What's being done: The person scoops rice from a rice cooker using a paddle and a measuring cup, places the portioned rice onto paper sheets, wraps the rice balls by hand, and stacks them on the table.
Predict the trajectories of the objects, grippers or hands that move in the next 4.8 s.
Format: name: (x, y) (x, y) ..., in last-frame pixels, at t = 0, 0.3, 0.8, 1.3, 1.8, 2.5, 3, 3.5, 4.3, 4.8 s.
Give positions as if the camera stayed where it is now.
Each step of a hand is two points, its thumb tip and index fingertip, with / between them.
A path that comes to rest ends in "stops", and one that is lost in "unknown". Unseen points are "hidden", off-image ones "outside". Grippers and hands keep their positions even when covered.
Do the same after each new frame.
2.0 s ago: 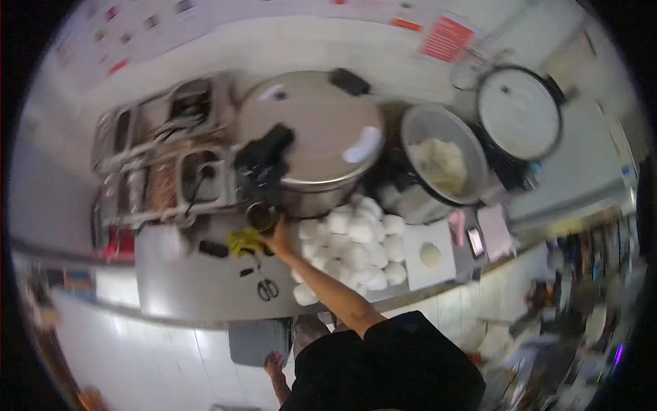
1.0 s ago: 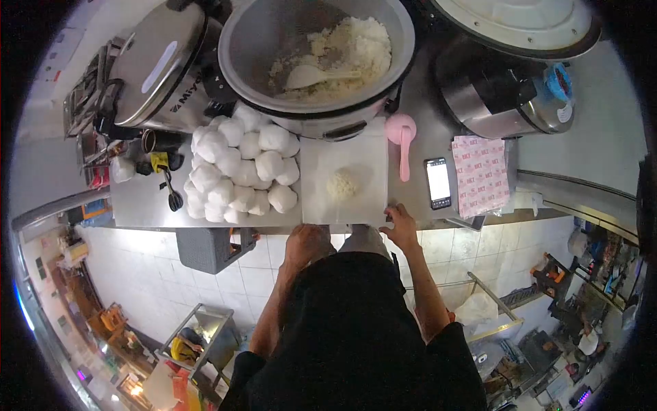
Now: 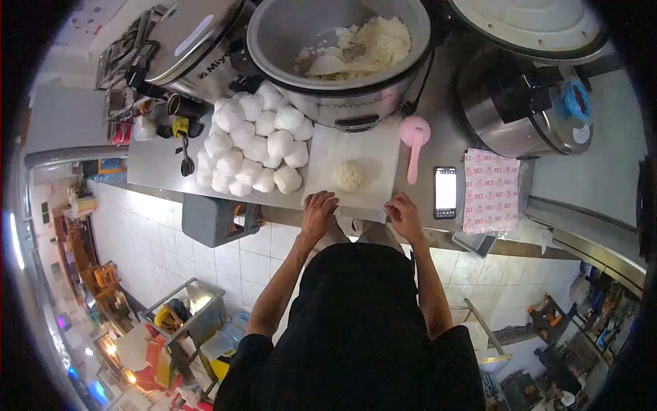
left hand: (334, 209)/(336, 202) (339, 213)/(339, 209) (341, 216)/(336, 211) (337, 218)/(336, 211) (339, 220)/(335, 212) (342, 221)/(336, 212) (342, 225)/(337, 212) (340, 216)/(336, 204) (339, 210)/(336, 200) (324, 204)/(322, 202)
right hand: (388, 211)/(388, 207) (391, 214)/(394, 210) (378, 220)/(381, 210) (364, 221)/(366, 210) (363, 215)/(366, 209) (367, 219)/(368, 215) (363, 224)/(365, 216) (365, 218)/(365, 214) (357, 208)/(359, 205) (365, 212)/(370, 210)

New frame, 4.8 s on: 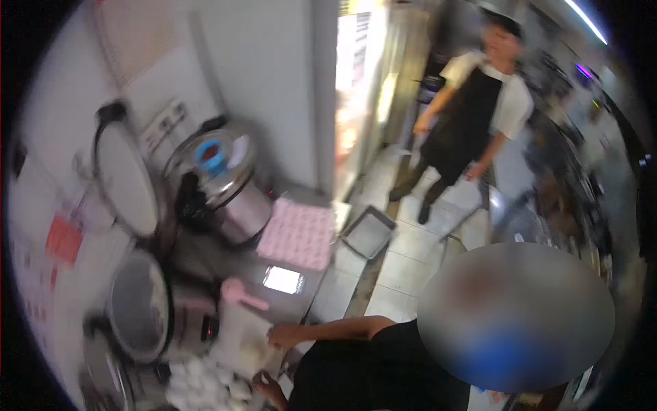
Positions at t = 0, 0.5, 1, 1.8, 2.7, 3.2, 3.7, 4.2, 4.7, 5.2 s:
white wrapping paper sheet: (247, 346) (243, 357) (245, 357) (248, 347) (245, 344) (249, 356) (248, 358) (254, 358) stops
left hand: (264, 373)/(263, 374) (261, 394)/(256, 393) (269, 384)/(257, 387) (285, 363)/(285, 365) (283, 358)/(275, 354) (279, 364)/(279, 360) (286, 367)/(289, 363) (273, 382)/(264, 379) (259, 382)/(257, 380) (251, 376)/(248, 376)
right hand: (278, 347)/(279, 343) (277, 350)/(275, 348) (279, 349)/(277, 343) (283, 348)/(280, 341) (268, 354)/(268, 348) (272, 357)/(270, 355) (264, 355)/(262, 353) (283, 348)/(274, 349) (271, 340)/(268, 340) (265, 336)/(265, 333)

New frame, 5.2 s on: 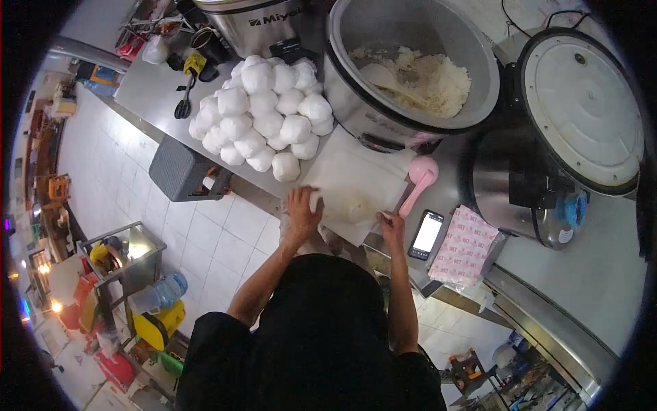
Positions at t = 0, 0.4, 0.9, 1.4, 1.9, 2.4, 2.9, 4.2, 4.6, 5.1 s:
white wrapping paper sheet: (352, 204) (343, 199) (342, 204) (347, 209) (352, 214) (352, 214) hidden (344, 189) (352, 202) (343, 229)
molded rice ball: (358, 209) (353, 202) (352, 201) hidden hidden hidden hidden hidden (350, 202) (343, 227)
left hand: (328, 200)/(325, 193) (340, 244)/(353, 219) (338, 242)/(352, 218) (319, 205)/(313, 190) (346, 211)/(347, 200) (344, 212)/(346, 199) (332, 210)/(337, 191) (322, 193)/(330, 190) (341, 196)/(347, 187) (332, 228)/(341, 216)
right hand: (379, 214)/(380, 212) (370, 171)/(375, 163) (361, 196)/(363, 192) (350, 225)/(347, 218) (358, 226)/(366, 219) (391, 224)/(401, 220) (357, 217)/(363, 214) (363, 211)/(368, 210) (368, 201)/(372, 193) (354, 230)/(357, 215)

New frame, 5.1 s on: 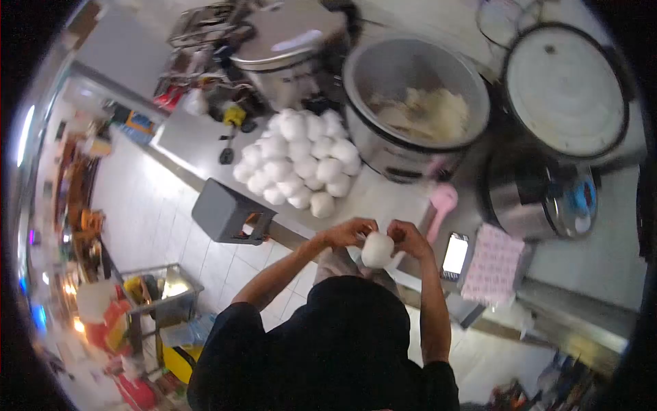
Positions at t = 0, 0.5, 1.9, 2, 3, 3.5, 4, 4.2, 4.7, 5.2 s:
pink measuring cup: (441, 204) (441, 204) (441, 200) (444, 201) (350, 131) (349, 142) (343, 140) (342, 137) (318, 118) (388, 89)
white rice paddle: (398, 118) (398, 118) (396, 118) (395, 119) (406, 142) (396, 150) (409, 142) (392, 150) (390, 115) (417, 77)
white wrapping paper sheet: (377, 250) (347, 228) (320, 150) stops
molded rice ball: (377, 250) (346, 227) hidden hidden hidden hidden hidden hidden hidden hidden
left hand: (367, 248)/(375, 236) (336, 236)/(332, 224) (440, 226)/(433, 199) (437, 221)/(432, 199) (370, 128)/(363, 133) (370, 136)/(363, 139) (367, 137)/(365, 141) (367, 134)/(365, 139) (318, 127)/(322, 124) (378, 95)/(386, 99)
right hand: (387, 250)/(389, 236) (345, 226)/(351, 214) (411, 103)/(412, 99) (407, 108)/(408, 103) (416, 128)/(411, 125) (401, 140)/(400, 138) (421, 128)/(422, 127) (409, 143)/(410, 139) (402, 100)/(396, 100) (429, 84)/(426, 75)

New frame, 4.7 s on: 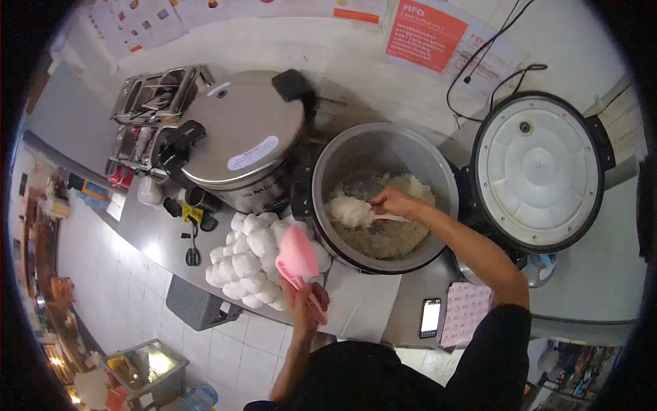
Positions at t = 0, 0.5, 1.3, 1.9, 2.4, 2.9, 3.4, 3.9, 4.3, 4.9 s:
pink measuring cup: (298, 262) (368, 226) (385, 266) (314, 305) (325, 310) (310, 315) (314, 314) (318, 311) (325, 311) (327, 315)
white rice paddle: (359, 214) (394, 194) (381, 198) (367, 185) (364, 232) (366, 203) (370, 183) (370, 221) (365, 189) (382, 187)
left hand: (303, 281)/(304, 272) (360, 239)/(369, 246) (367, 280)/(378, 295) (308, 313)/(321, 314) (314, 319)/(329, 320) (303, 325)/(317, 323) (303, 324)/(315, 322) (310, 318)/(320, 314) (315, 317)/(326, 312) (317, 321)/(330, 318)
right hand: (375, 210)/(368, 208) (411, 220)/(408, 206) (394, 197)/(394, 193) (361, 190)/(361, 184) (378, 224)/(373, 220) (371, 202)/(372, 196) (385, 185)/(383, 181) (384, 212)/(375, 209) (381, 185)/(378, 180) (395, 182)/(393, 178)

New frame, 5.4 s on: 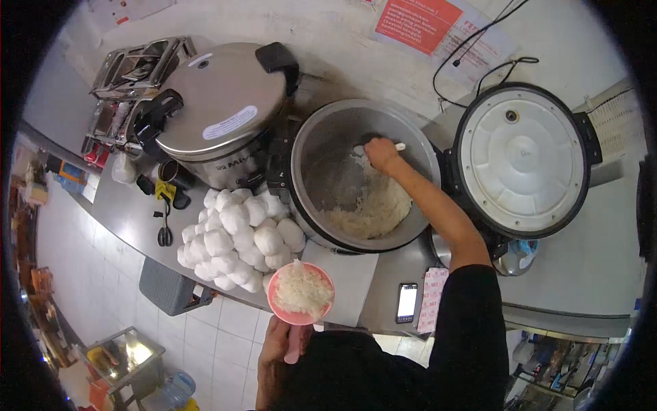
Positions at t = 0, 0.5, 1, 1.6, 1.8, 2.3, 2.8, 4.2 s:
pink measuring cup: (301, 300) (283, 303) (284, 294) (298, 252) (339, 220) (363, 204) (371, 203) (379, 206)
white rice paddle: (364, 152) (349, 218) (337, 208) (356, 178) (392, 163) (380, 186) (397, 192) (387, 194)
left hand: (288, 309)/(303, 311) (274, 310)/(283, 307) (282, 302)/(296, 305) (292, 273)/(303, 290) (328, 238)/(338, 255) (367, 215)/(375, 225) (373, 210)/(380, 221) (371, 218)/(376, 231)
right hand: (375, 158)/(374, 154) (360, 210)/(361, 206) (343, 206)/(348, 206) (373, 173)/(363, 167) (412, 165)/(402, 156) (397, 235)/(398, 206) (436, 238)/(428, 216) (423, 230)/(419, 198)

